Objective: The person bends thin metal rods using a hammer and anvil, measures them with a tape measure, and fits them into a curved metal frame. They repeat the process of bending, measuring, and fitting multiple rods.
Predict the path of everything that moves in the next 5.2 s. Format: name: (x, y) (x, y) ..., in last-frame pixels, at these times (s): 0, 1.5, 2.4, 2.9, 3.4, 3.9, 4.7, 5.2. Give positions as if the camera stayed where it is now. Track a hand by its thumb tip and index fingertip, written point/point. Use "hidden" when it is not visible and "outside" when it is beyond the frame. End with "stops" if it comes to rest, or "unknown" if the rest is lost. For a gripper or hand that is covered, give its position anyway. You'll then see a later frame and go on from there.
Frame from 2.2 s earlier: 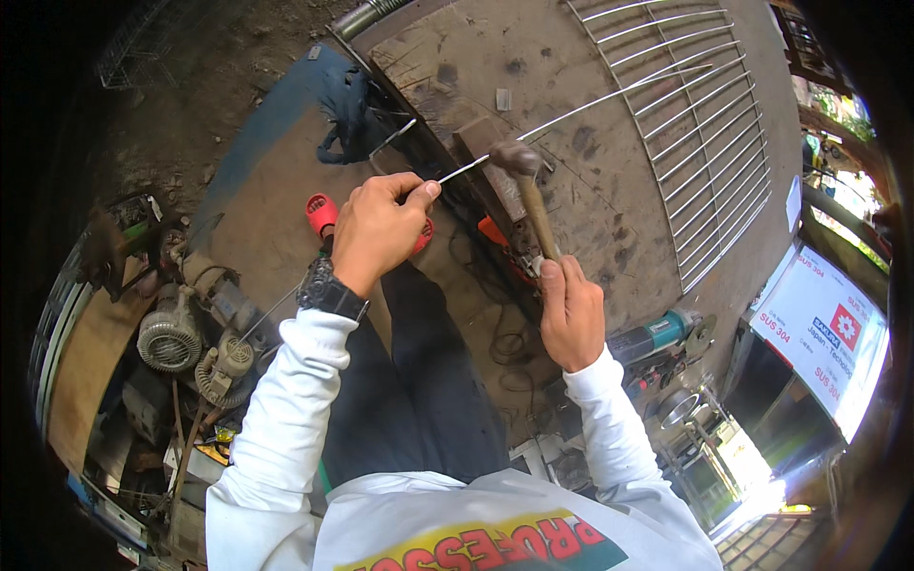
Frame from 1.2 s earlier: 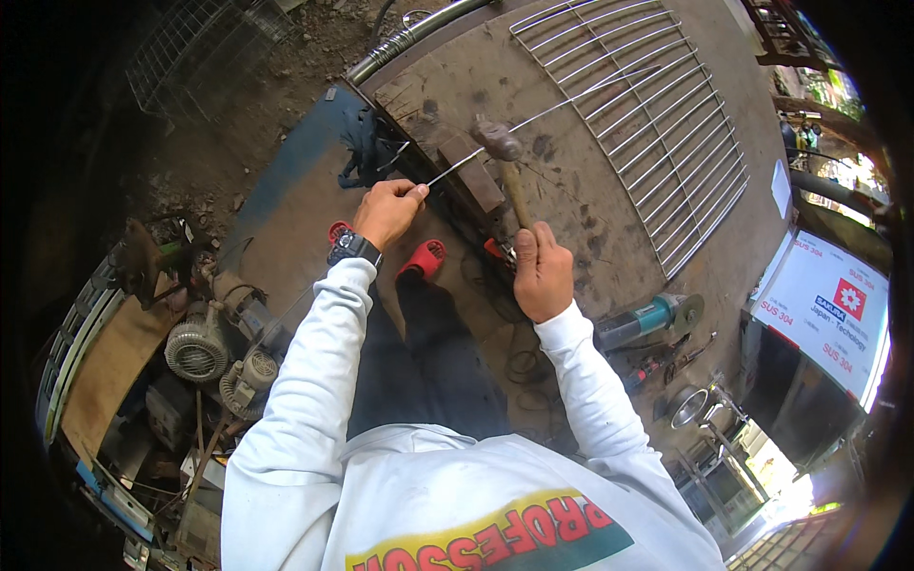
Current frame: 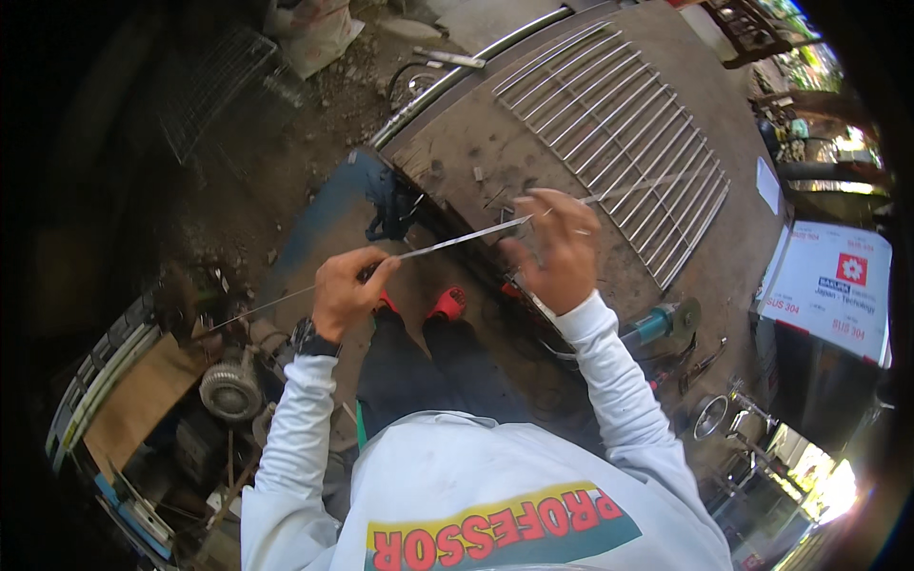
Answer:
thin metal rod: (443, 244) (422, 462) (348, 407) (359, 406) (383, 385) (382, 387) (359, 391) (359, 394)
left hand: (396, 261)/(390, 261) (376, 397)/(378, 379) (327, 403)/(326, 389) (337, 403)/(331, 385) (339, 354)/(337, 340) (362, 376)/(364, 369) (350, 385)/(337, 376) (349, 388)/(343, 378)
right hand: (513, 244)/(526, 216) (375, 407)/(382, 413) (358, 418)/(368, 424) (364, 416)/(373, 425) (427, 429)/(436, 428) (389, 400)/(400, 404) (366, 401)/(372, 415) (366, 405)/(374, 418)

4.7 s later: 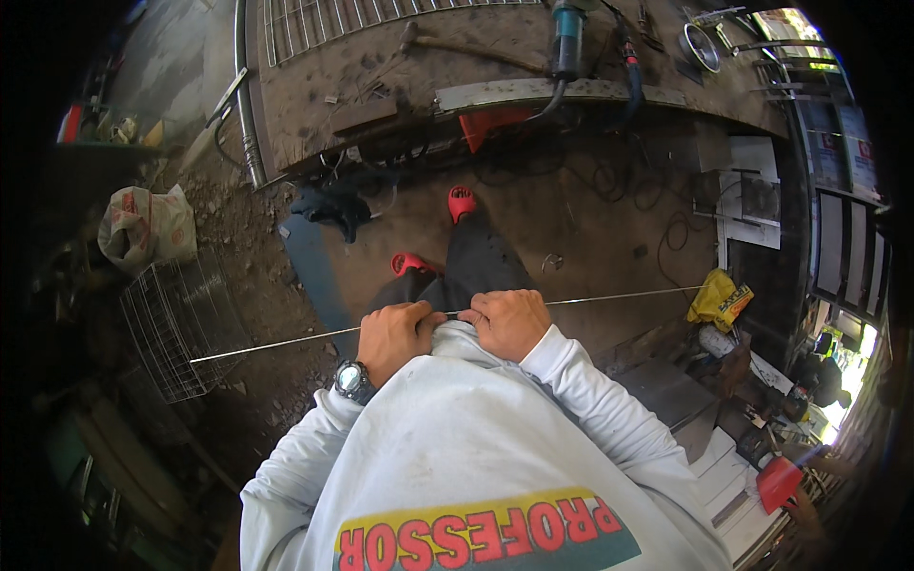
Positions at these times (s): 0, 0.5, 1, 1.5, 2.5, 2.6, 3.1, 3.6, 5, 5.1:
thin metal rod: (451, 313) (452, 314) (445, 301) (447, 305) (428, 198) (433, 186) (452, 157) (439, 94) (476, 56) (473, 57)
left hand: (439, 317)/(425, 325) (439, 319)/(428, 320) (412, 313)/(409, 308) (413, 317)/(408, 311) (337, 213)/(334, 200) (334, 198)/(328, 186) (413, 166)/(397, 148) (410, 108)/(369, 106) (449, 51)/(441, 55) (454, 58)/(440, 59)
right hand: (465, 313)/(484, 318) (467, 313)/(486, 317) (466, 301)/(480, 302) (463, 305)/(477, 309) (569, 202)/(568, 199) (573, 192)/(573, 190) (491, 174)/(508, 168) (488, 106)/(515, 106) (494, 57)/(516, 67) (492, 62)/(512, 70)

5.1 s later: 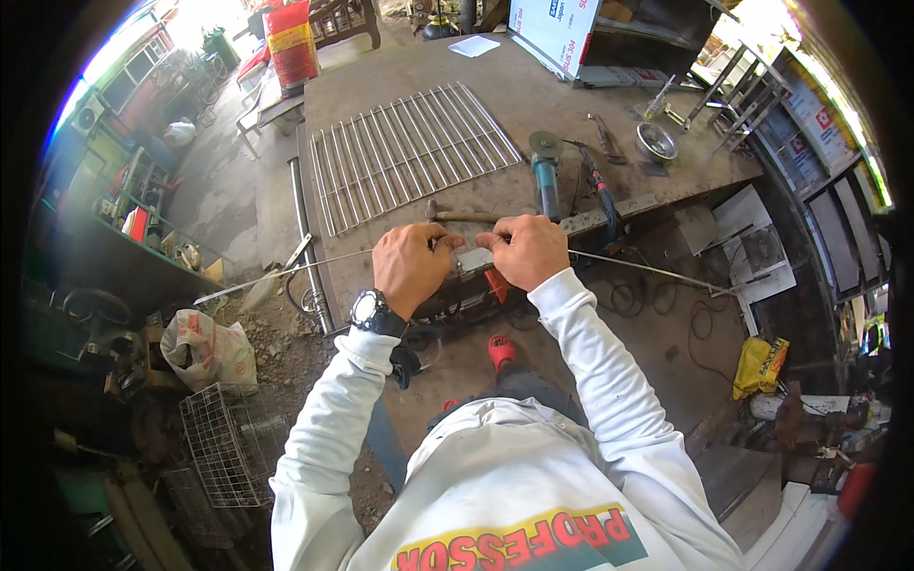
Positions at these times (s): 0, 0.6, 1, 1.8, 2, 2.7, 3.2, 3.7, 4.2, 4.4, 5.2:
thin metal rod: (468, 237) (480, 251) (473, 263) (478, 281) (481, 291) (458, 310) (381, 356) (298, 463) (280, 550) (267, 564) outside
left hand: (457, 241)/(450, 242) (462, 254)/(458, 251) (462, 265)/(453, 260) (445, 285)/(441, 279) (445, 295)/(444, 290) (412, 323)/(414, 316) (350, 383)/(344, 381) (293, 493)/(294, 491) outside outside outside
right hand: (480, 238)/(495, 238) (499, 253)/(508, 256) (487, 266)/(497, 277) (523, 283)/(524, 280) (519, 298)/(513, 289) (517, 310)/(509, 305) (472, 292)/(474, 294) (320, 397)/(321, 385) (257, 485)/(255, 481) (238, 502)/(237, 498) outside

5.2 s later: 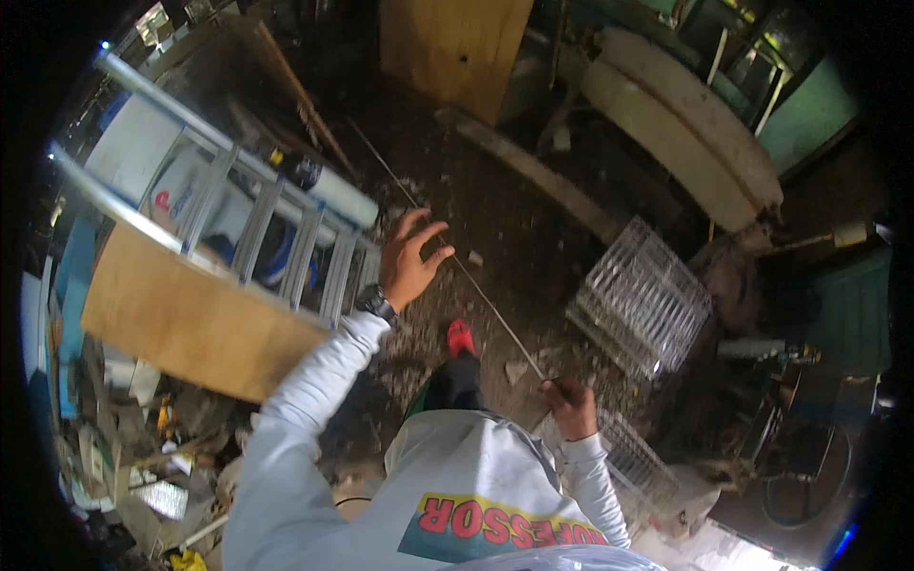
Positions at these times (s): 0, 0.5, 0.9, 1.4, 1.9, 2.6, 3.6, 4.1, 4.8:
thin metal rod: (493, 310) (457, 108) (412, 52) (340, 25) (298, 8) (288, 2) (218, 34) (193, 51) (151, 87)
left hand: (445, 251)/(431, 229) (444, 102)/(450, 106) (384, 58)/(388, 61) (333, 32)/(335, 34) (283, 1)/(283, 2) outside (218, 25)/(219, 27) (189, 47)/(190, 49) (149, 81)/(149, 84)
right hand: (544, 386)/(543, 385) (470, 121)/(469, 128) (410, 36)/(410, 43) (335, 14)/(335, 17) (328, 17)/(329, 20) (300, 9)/(303, 11) (235, 28)/(238, 29) (203, 42)/(206, 42) (157, 77)/(158, 78)

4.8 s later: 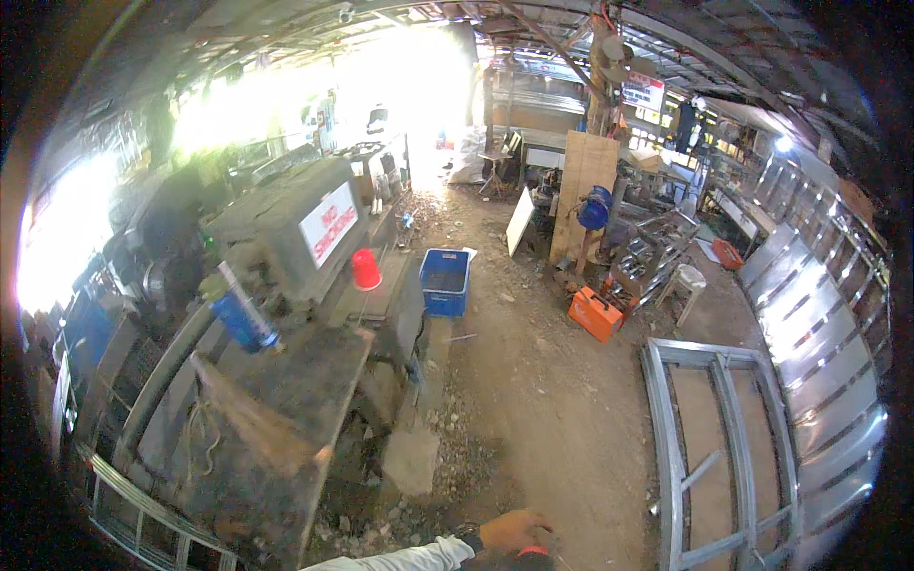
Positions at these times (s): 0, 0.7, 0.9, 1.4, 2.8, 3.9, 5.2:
thin metal rod: (465, 538) (552, 312) (537, 264) (511, 192) (384, 140) (370, 141) (391, 154)
yellow and black tape measure: hidden hidden hidden hidden (368, 145) (392, 133) (391, 130)
left hand: (545, 541)/(547, 530) (543, 314)/(540, 323) (532, 265)/(530, 277) (505, 195)/(505, 202) (387, 142)/(388, 146) (387, 142)/(385, 147) (391, 153)/(387, 154)
right hand: outside (566, 307)/(567, 311) (549, 255)/(553, 258) (518, 185)/(520, 187) (382, 151)/(378, 150) (395, 138)/(384, 138) (388, 132)/(385, 137)

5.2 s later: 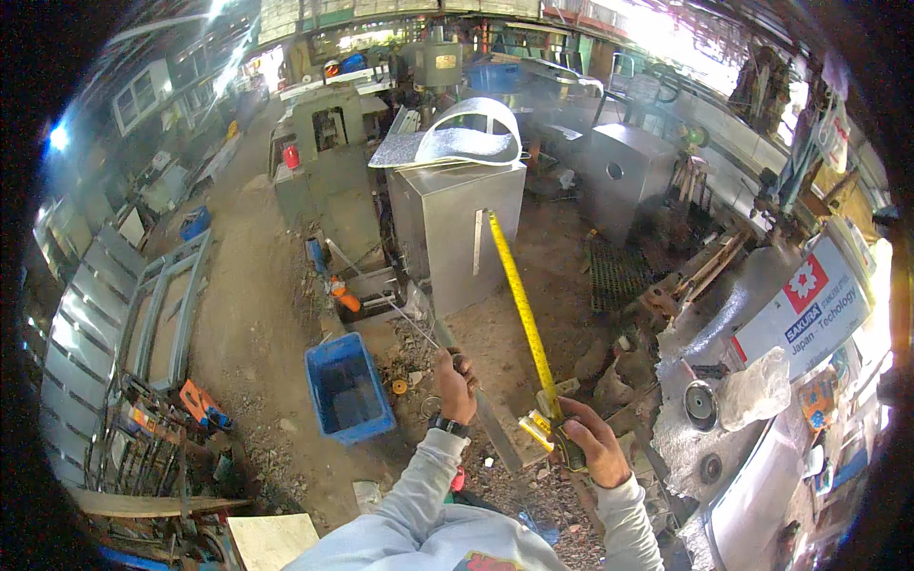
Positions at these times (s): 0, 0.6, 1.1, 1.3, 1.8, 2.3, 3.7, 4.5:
thin metal rod: (440, 350) (491, 370) (498, 370) (503, 388) (457, 370) (447, 390) (452, 366) (450, 361)
yellow and black tape measure: (568, 445) (502, 334) (505, 330) (500, 343) (546, 481) outside outside outside
left hand: (442, 349)/(458, 349) (489, 374)/(490, 357) (501, 377)/(503, 362) (500, 382)/(498, 371) (452, 359)/(462, 354) (436, 300)/(442, 292) (468, 282)/(477, 278) (437, 282)/(442, 277)
right hand: (567, 424)/(558, 405) (504, 303)/(496, 294) (505, 299)/(497, 291) (499, 315)/(495, 308) (531, 484)/(538, 468) outside outside outside

